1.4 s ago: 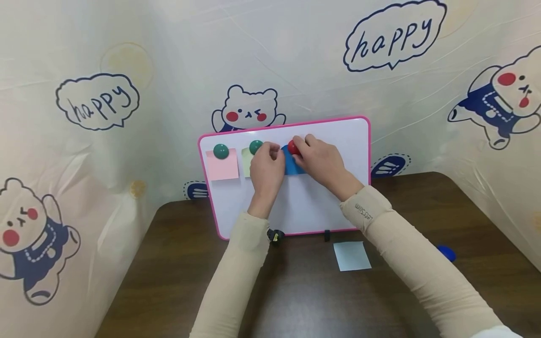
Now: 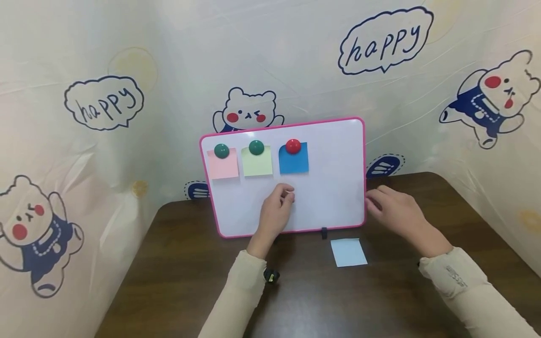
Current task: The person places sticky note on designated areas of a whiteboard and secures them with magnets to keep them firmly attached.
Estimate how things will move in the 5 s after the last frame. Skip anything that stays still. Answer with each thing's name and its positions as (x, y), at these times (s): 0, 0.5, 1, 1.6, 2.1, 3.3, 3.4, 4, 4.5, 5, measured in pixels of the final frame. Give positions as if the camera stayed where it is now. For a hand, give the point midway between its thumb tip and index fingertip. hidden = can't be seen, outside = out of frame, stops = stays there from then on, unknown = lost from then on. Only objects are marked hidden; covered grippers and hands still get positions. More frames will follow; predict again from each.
light blue sticky note: (348, 252) (348, 252) (349, 252) (348, 258) (351, 253) (350, 243) (350, 242) (344, 232) (341, 222) (339, 211)
blue round magnet: (438, 247) (438, 247) (436, 246) (435, 246) (433, 248) (430, 235) (429, 234) (425, 230) (421, 224) (412, 215)
left hand: (286, 193) (315, 224) (331, 243) (330, 245) (328, 243) (329, 228) (329, 227) (324, 216) (321, 206) (319, 196)
right hand: (360, 201) (405, 221) (425, 243) (430, 247) (426, 249) (420, 237) (419, 237) (415, 233) (410, 226) (401, 217)

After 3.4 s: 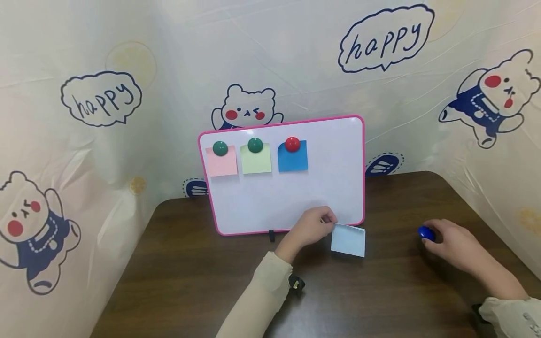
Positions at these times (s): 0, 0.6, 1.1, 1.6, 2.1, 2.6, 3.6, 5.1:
light blue sticky note: (348, 240) (343, 230) (339, 221) (338, 209) (338, 192) (338, 176) (337, 159) hidden
blue round magnet: (427, 233) (423, 229) (419, 223) (410, 214) (398, 193) (382, 178) (348, 153) hidden
left hand: (327, 225) (322, 215) (320, 204) (317, 194) (317, 178) (315, 162) (315, 146) unknown
right hand: (416, 236) (414, 232) (408, 225) (400, 216) (387, 194) (370, 180) (336, 156) unknown

